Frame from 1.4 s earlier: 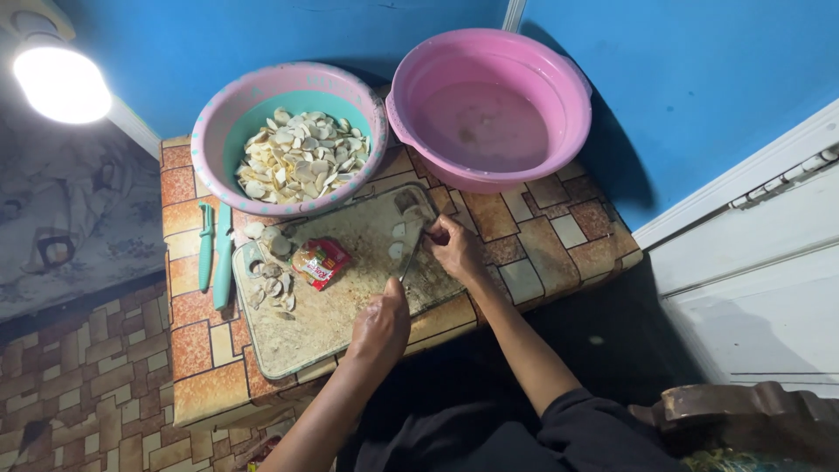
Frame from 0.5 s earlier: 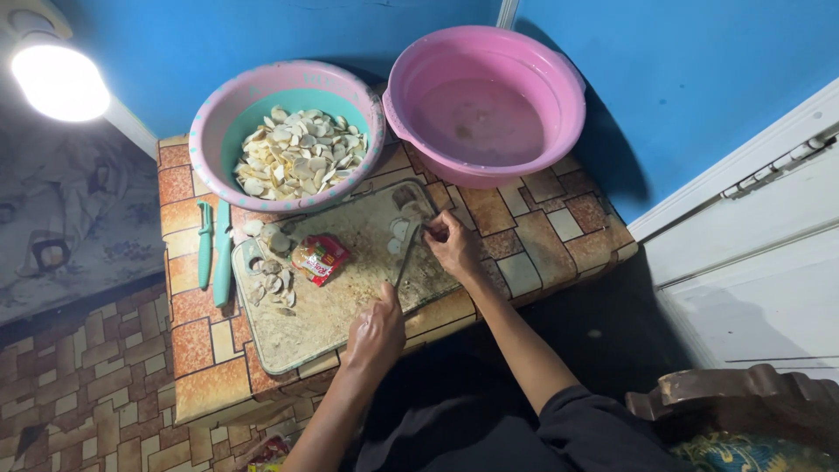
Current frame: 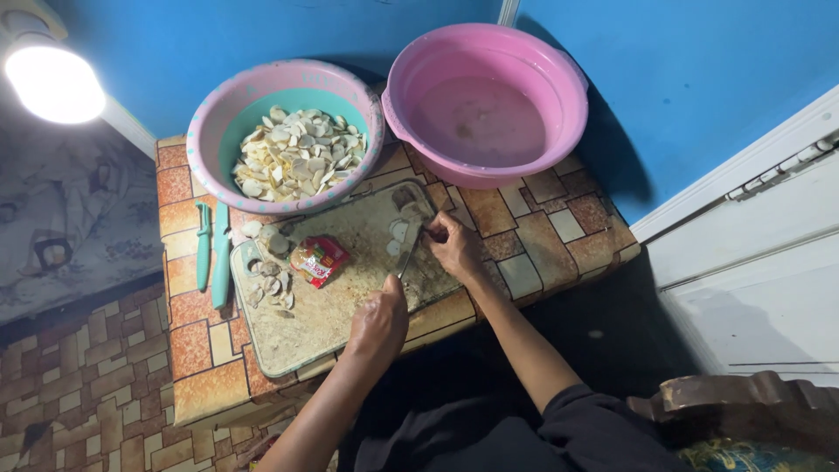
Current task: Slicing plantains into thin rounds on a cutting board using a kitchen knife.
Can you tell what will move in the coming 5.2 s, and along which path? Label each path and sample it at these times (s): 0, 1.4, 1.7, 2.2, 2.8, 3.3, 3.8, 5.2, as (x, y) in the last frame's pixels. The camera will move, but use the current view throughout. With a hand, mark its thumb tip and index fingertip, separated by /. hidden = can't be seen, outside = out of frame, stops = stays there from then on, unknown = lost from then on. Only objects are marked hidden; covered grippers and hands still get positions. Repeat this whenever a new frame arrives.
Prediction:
left hand: (390, 306)/(392, 298) (400, 294)/(395, 280) (393, 324)/(384, 306) (389, 320)/(386, 296) (405, 300)/(395, 283) (387, 331)/(389, 314) (400, 315)/(394, 305) (394, 312)/(394, 302)

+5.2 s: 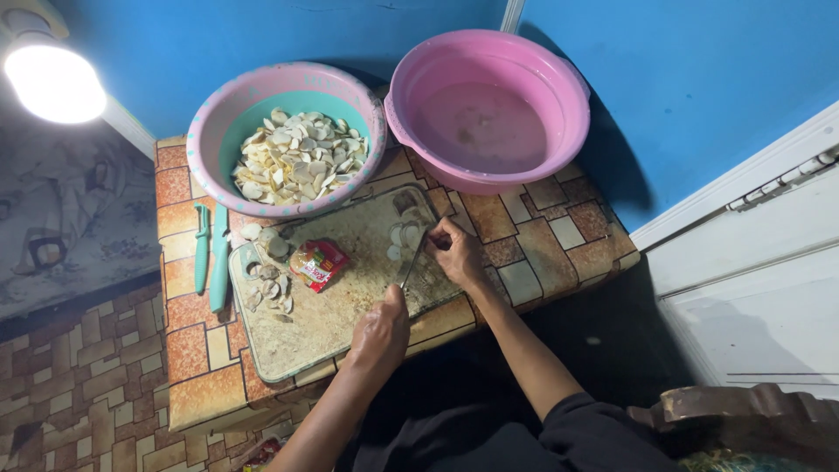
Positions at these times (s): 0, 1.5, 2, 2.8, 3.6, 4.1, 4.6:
large black-bladed knife: (402, 285) (403, 284) (411, 270) (402, 289) (405, 273) (399, 292) (389, 299)
left hand: (393, 317)/(393, 306) (395, 319)/(395, 304) (407, 300)/(398, 279) (396, 324)/(394, 311) (407, 313)/(395, 281) (403, 329)/(393, 312) (385, 335)/(387, 320)

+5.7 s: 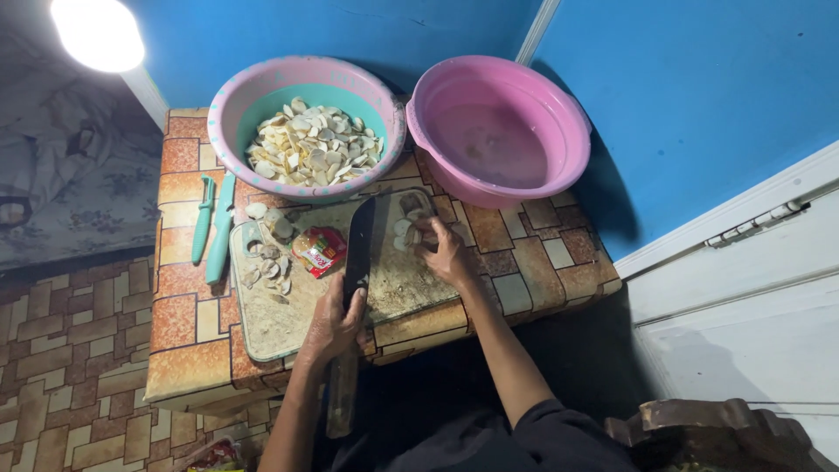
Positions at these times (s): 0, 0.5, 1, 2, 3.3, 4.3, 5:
large black-bladed knife: (355, 286) (354, 285) (353, 285) (387, 301) (397, 297) (398, 300) (401, 289)
small plantain piece: (422, 229) (424, 238) (440, 242) (426, 240) stops
left hand: (368, 292)/(361, 292) (363, 291)/(359, 292) (365, 292)/(359, 291) (383, 331)/(382, 324) (392, 329)/(392, 317) (390, 336)/(392, 317) (397, 327)/(398, 314)
right hand: (410, 249)/(418, 225) (422, 244)/(422, 237) (431, 249)/(434, 244) (425, 248)/(421, 239) (428, 243)/(429, 240) stops

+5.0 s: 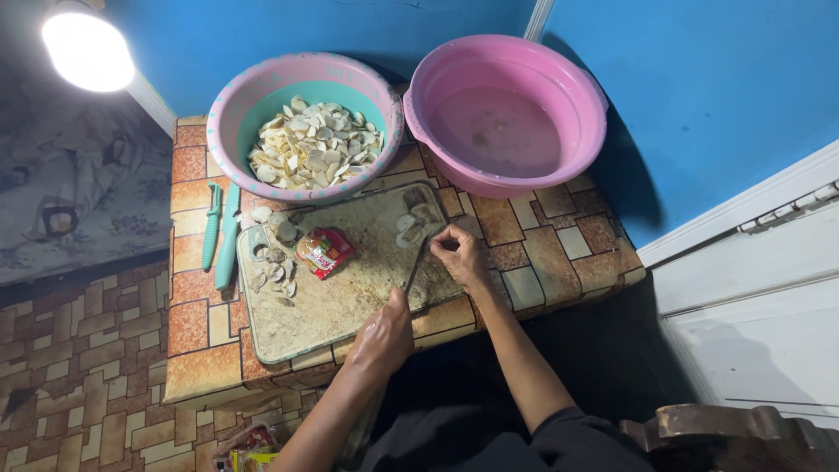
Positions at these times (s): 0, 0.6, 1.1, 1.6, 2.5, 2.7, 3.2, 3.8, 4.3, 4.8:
large black-bladed knife: (406, 290) (402, 290) (365, 292) (357, 288) (330, 284) stops
single plantain slice: hidden hidden hidden hidden (413, 241) (413, 241) (417, 242) (345, 144) hidden hidden
left hand: (404, 328)/(403, 315) (401, 327)/(399, 303) (370, 311)/(365, 312) (364, 306)/(362, 305) (341, 297)/(341, 299) (343, 299)/(342, 300) (346, 300)/(345, 302) (343, 301)/(342, 302) (345, 301)/(343, 299) (347, 298)/(343, 294)
right hand: (432, 245)/(433, 243) (437, 247)/(439, 236) (412, 261)/(416, 216) (401, 252)/(411, 234) (325, 131)/(332, 101) (352, 176)/(360, 168) (418, 253)/(411, 250) (352, 150)/(348, 143) (422, 206)/(415, 201) (428, 217)/(435, 207)

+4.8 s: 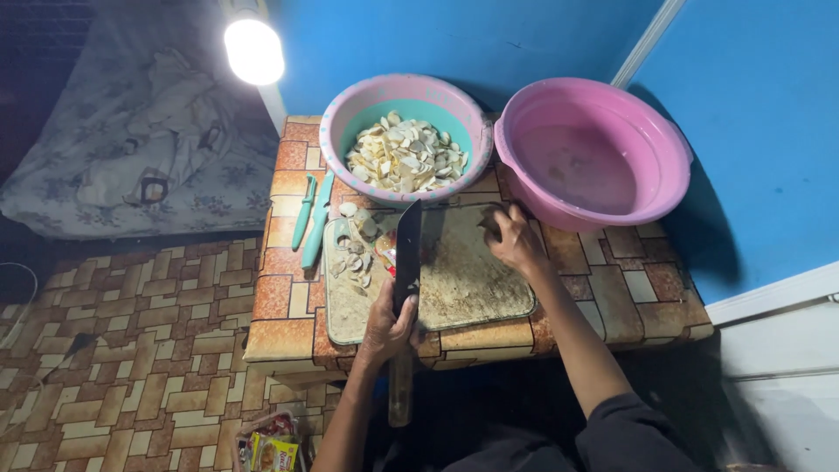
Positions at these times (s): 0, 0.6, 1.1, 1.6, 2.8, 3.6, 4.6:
large black-bladed knife: (406, 283) (429, 293) (445, 301) (454, 297) (458, 286) (442, 283) (399, 276)
dark plantain chunk: (492, 220) (488, 253) (487, 255) (490, 251) (490, 256) stops
left hand: (415, 296)/(411, 292) (427, 307)/(421, 298) (438, 331)/(439, 315) (451, 333)/(446, 321) (450, 319)/(449, 311) (437, 325)/(435, 300) (407, 288)/(405, 285)
right hand: (490, 237)/(497, 229) (486, 257)/(485, 248) (481, 256)/(486, 250) (483, 257)/(486, 251) (482, 257)/(490, 257) (485, 261)/(491, 255) (464, 151)/(462, 127)

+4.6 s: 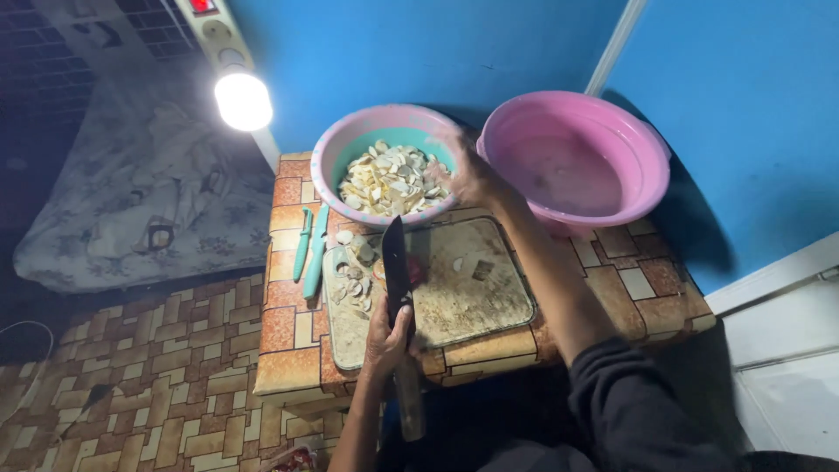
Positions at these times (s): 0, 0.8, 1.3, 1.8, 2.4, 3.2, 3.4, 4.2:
large black-bladed knife: (397, 295) (390, 294) (399, 292) (395, 294) (396, 293) (402, 290) (423, 303) (449, 310)
left hand: (406, 306)/(404, 303) (405, 302)/(399, 297) (407, 296)/(403, 293) (414, 301)/(409, 296) (408, 300)/(407, 297) (408, 299)/(404, 291) (437, 320)/(427, 305) (451, 332)/(447, 327)
right hand: (444, 170)/(440, 147) (436, 144)/(438, 114) (473, 274)/(480, 255) (474, 279)/(475, 261) (475, 280)/(476, 262) (482, 278)/(488, 258) (481, 275)/(483, 260) (484, 268)/(485, 258)

